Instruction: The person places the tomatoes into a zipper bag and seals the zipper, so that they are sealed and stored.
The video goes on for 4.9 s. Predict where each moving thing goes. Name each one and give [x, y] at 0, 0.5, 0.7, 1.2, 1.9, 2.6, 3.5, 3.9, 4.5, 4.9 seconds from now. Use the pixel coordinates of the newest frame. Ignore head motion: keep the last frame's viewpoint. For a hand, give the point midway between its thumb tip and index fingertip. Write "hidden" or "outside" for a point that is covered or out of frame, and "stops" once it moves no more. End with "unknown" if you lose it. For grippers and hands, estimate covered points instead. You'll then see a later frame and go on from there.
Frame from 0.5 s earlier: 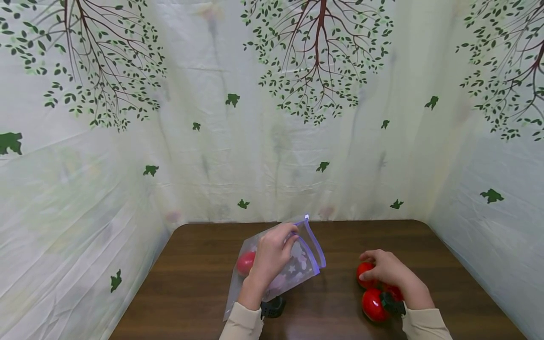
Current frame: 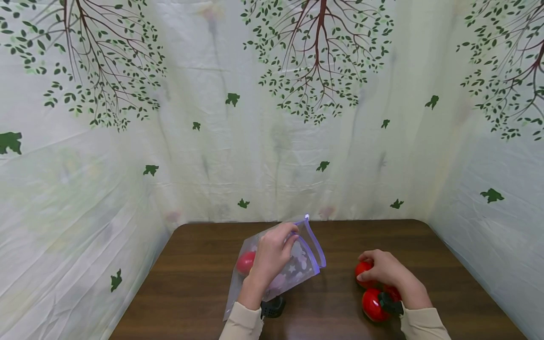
red tomato: [367, 274] [366, 272] [366, 270] [366, 264] [365, 256] [361, 251] [351, 248] [347, 248] [341, 247] [336, 246]
right hand: [350, 269] [349, 268] [349, 266] [349, 261] [348, 254] [345, 248] [337, 242] [333, 242] [326, 241] [321, 242]

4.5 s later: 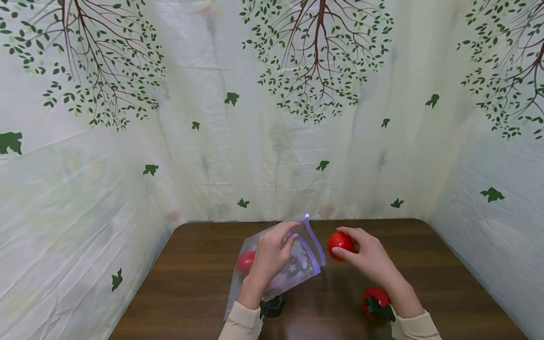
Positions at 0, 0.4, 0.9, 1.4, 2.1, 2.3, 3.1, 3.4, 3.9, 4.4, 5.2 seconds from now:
red tomato: [341, 246] [335, 246] [326, 248] [322, 251] [319, 254] [318, 255] [277, 272] hidden hidden hidden hidden
right hand: [326, 241] [321, 241] [313, 242] [308, 246] [307, 249] [306, 249] [311, 245] [317, 243] [331, 245] [347, 252] [368, 264]

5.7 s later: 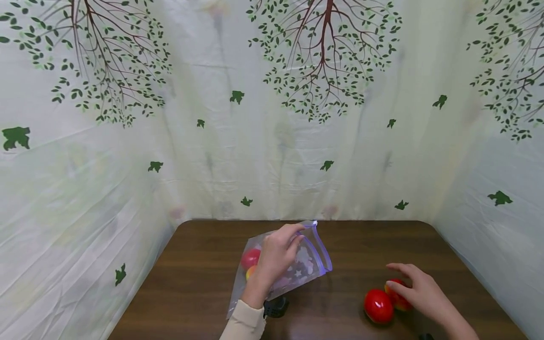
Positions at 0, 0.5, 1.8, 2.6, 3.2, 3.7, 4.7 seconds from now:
red tomato: [400, 295] [399, 293] [403, 293] [409, 284] [403, 270] [394, 262] [373, 253]
right hand: [378, 274] [380, 282] [383, 281] [389, 272] [382, 260] [374, 251] [355, 243]

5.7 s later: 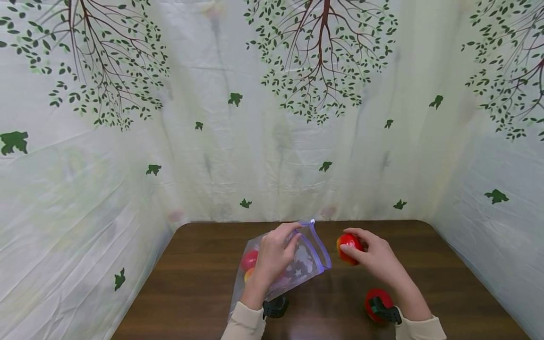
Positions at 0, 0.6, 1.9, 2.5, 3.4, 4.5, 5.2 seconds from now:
red tomato: [350, 248] [342, 248] [326, 252] [323, 254] [293, 269] stops
right hand: [334, 239] [327, 239] [311, 243] [311, 241] [311, 242] [337, 255] [355, 270]

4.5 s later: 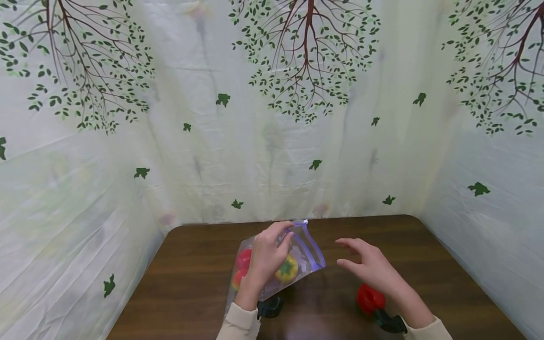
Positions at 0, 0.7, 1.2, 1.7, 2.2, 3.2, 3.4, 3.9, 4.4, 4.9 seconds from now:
red tomato: [371, 299] [371, 299] [371, 299] [371, 299] [369, 294] [368, 290] [368, 289] [366, 281] [361, 270] [351, 262]
right hand: [327, 252] [345, 266] [348, 279] [353, 288] [354, 293] [354, 287] [353, 286] [351, 278] [345, 267] [335, 258]

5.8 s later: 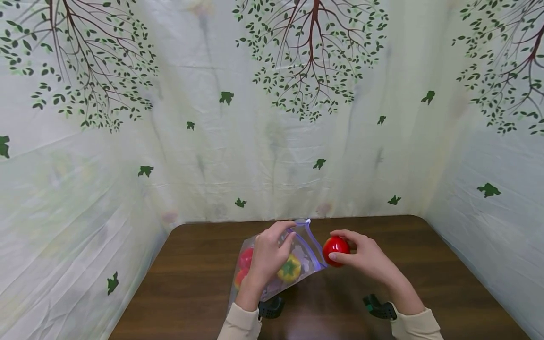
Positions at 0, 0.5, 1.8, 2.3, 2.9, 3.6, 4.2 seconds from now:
red tomato: [337, 251] [324, 245] [312, 242] [304, 244] [255, 256] stops
left hand: [288, 230] [288, 229] [291, 231] [291, 230] [287, 229] [291, 230] [299, 234]
right hand: [322, 245] [311, 238] [300, 236] [298, 233] [293, 238] [309, 229] [305, 228]

